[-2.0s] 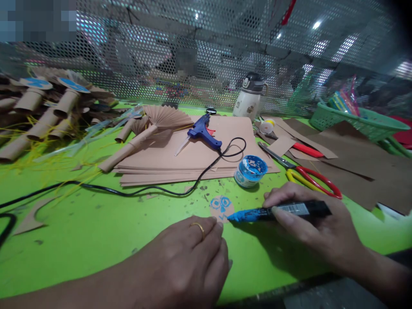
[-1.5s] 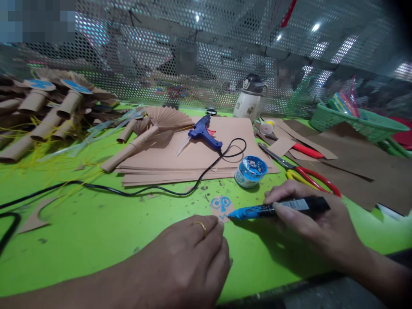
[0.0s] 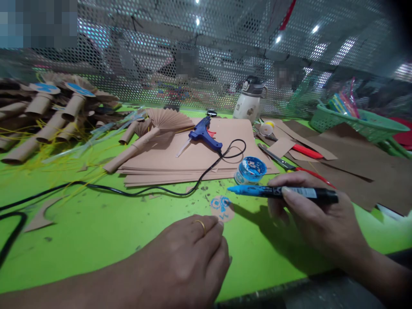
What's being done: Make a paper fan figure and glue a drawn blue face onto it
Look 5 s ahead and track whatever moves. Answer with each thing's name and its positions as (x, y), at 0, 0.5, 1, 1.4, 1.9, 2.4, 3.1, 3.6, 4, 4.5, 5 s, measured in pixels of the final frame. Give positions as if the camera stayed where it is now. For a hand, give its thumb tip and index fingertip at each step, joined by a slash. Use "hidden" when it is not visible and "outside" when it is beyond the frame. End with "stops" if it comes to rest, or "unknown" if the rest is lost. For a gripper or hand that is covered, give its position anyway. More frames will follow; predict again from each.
black marker with blue tip: (283, 193) (283, 202) (308, 157) (269, 154) (329, 157) (268, 189) (265, 189) (266, 191) (267, 188) (267, 189) (272, 185)
left hand: (224, 254)/(227, 253) (224, 255)/(228, 254) (221, 266)/(234, 259) (214, 270)/(223, 267) (227, 254)/(229, 253) (226, 253)/(229, 248) (224, 257)/(231, 251) (225, 257)/(227, 251) (227, 256)/(228, 251) (226, 253)/(230, 248) (226, 256)/(227, 252)
right hand: (280, 191)/(272, 190) (274, 203)/(271, 205) (309, 146)/(296, 156) (255, 153)/(254, 161) (327, 138)/(315, 153) (261, 185)/(264, 193) (257, 186)/(259, 194) (257, 187)/(258, 197) (259, 187)/(260, 197) (258, 186)/(259, 197) (266, 176)/(267, 187)

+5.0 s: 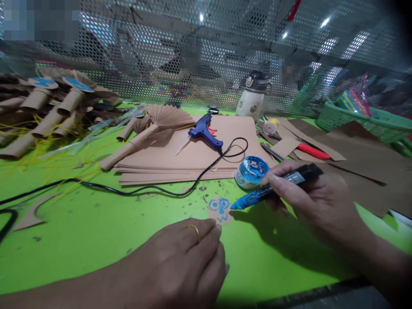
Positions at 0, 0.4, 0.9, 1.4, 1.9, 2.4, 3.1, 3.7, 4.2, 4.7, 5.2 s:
black marker with blue tip: (276, 188) (269, 196) (267, 199) (265, 198) (273, 194) (267, 200) (264, 201) (265, 198) (265, 197) (287, 179) (272, 196)
left hand: (222, 267)/(224, 259) (224, 265)/(226, 255) (221, 277)/(224, 261) (223, 268)/(225, 261) (220, 266)/(225, 259) (220, 263)/(223, 264) (220, 267)/(225, 264) (221, 264)/(225, 261) (220, 268)/(224, 261) (220, 263)/(223, 258) (221, 260)/(223, 257)
right hand: (269, 179)/(270, 190) (260, 194)/(261, 201) (258, 195)/(259, 204) (258, 195)/(257, 203) (264, 188)/(265, 196) (258, 196)/(259, 205) (257, 201)/(256, 208) (258, 194)/(256, 203) (257, 194)/(258, 205) (285, 170)/(279, 175) (264, 189)/(264, 196)

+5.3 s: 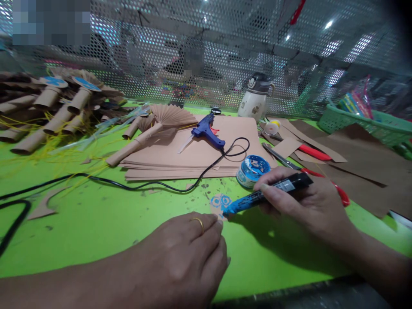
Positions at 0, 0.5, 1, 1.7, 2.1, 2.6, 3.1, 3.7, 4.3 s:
black marker with blue tip: (268, 194) (264, 197) (264, 197) (265, 193) (264, 193) (288, 177) (280, 186) (278, 188) (275, 187)
left hand: (223, 249)/(225, 251) (224, 260)/(227, 255) (221, 253)/(226, 253) (223, 249)/(224, 254) (223, 248)/(226, 250) (229, 268)/(232, 253) (222, 253)/(221, 257) (223, 250)/(222, 255) (219, 258)/(228, 255)
right hand: (261, 190)/(261, 195) (257, 196)/(256, 198) (257, 195)/(256, 200) (259, 190)/(258, 200) (258, 190)/(257, 198) (284, 166)/(281, 174) (273, 175)/(272, 182) (271, 179)/(272, 190) (270, 182)/(267, 188)

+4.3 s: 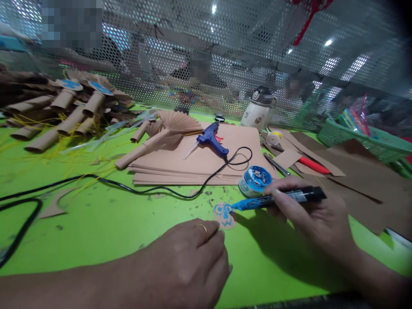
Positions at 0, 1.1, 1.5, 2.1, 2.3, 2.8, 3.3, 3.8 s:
black marker with blue tip: (278, 199) (283, 172) stops
round paper cutout with blue face: (224, 215) (224, 217) (223, 218) (220, 218) (221, 220) (224, 220) (225, 220) (222, 202)
left hand: (224, 266)/(231, 263) (218, 277)/(220, 280) (218, 271)/(215, 275) (210, 208)/(205, 217) (212, 213)/(209, 219) (208, 206)/(215, 204) (215, 217)/(219, 197) (213, 207)/(211, 188)
right hand: (273, 194)/(271, 199) (327, 142)/(317, 149) (244, 228)/(237, 210) (226, 235)/(215, 214) (223, 234)/(211, 207) (222, 233)/(210, 198) (231, 236)/(220, 196) (237, 207)/(234, 212)

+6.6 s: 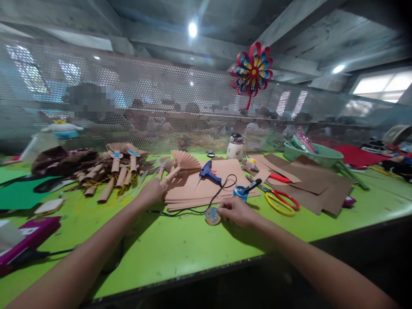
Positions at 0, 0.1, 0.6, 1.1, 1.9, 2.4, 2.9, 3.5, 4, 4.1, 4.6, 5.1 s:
round paper cutout with blue face: (213, 216) (210, 214) (213, 222) (212, 202) (202, 181) (195, 183) (196, 184) (174, 167) (177, 171) (176, 170) (171, 170) (185, 181)
pleated brown paper fan with tube handle: (176, 171) (172, 161) (188, 151) (184, 152) (195, 159) (197, 160) (199, 160) (172, 146) (175, 146) (174, 146) (169, 145) (188, 155)
blue hot glue gun: (208, 173) (208, 173) (208, 173) (208, 173) (208, 173) (208, 173) (208, 173) (205, 170) (205, 171) (204, 171) (218, 158) (219, 173)
left hand: (168, 183)/(167, 185) (166, 181)/(165, 182) (190, 175)/(186, 179) (186, 178)/(185, 181) (192, 184)/(188, 191) (192, 183)/(199, 188) (195, 185)/(201, 191) (174, 171)/(174, 179) (174, 173)/(177, 181) (173, 173)/(176, 181) (166, 171)/(170, 181) (179, 181)/(184, 190)
right hand: (218, 212)/(221, 217) (214, 209)/(218, 215) (217, 216)/(222, 221) (217, 198)/(223, 204) (208, 180)/(210, 187) (201, 181)/(205, 189) (203, 181)/(205, 188) (203, 172)/(205, 175) (203, 177)/(205, 172) (202, 176)/(205, 171) (212, 160)/(210, 167) (218, 176)/(212, 189)

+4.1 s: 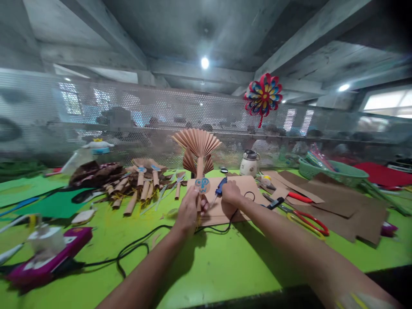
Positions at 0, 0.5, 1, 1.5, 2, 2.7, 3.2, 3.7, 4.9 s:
round paper cutout with blue face: (202, 185) (198, 184) (209, 195) (213, 199) stops
pleated brown paper fan with tube handle: (200, 162) (196, 161) (211, 171) (215, 172) stops
blue hot glue gun: (221, 186) (238, 174) (243, 189) (245, 188) (245, 186) (245, 187) (245, 186) (245, 188) (243, 190)
left hand: (200, 187)/(201, 195) (194, 185)/(196, 195) (204, 196)/(207, 204) (207, 198)/(213, 206) stops
right hand: (220, 191)/(222, 186) (233, 175)/(230, 182) (244, 192)/(236, 204) (246, 192)/(243, 209) (247, 189)/(243, 203) (246, 189)/(243, 204) (246, 188)/(244, 203) (245, 190)/(246, 207) (243, 193)/(247, 210)

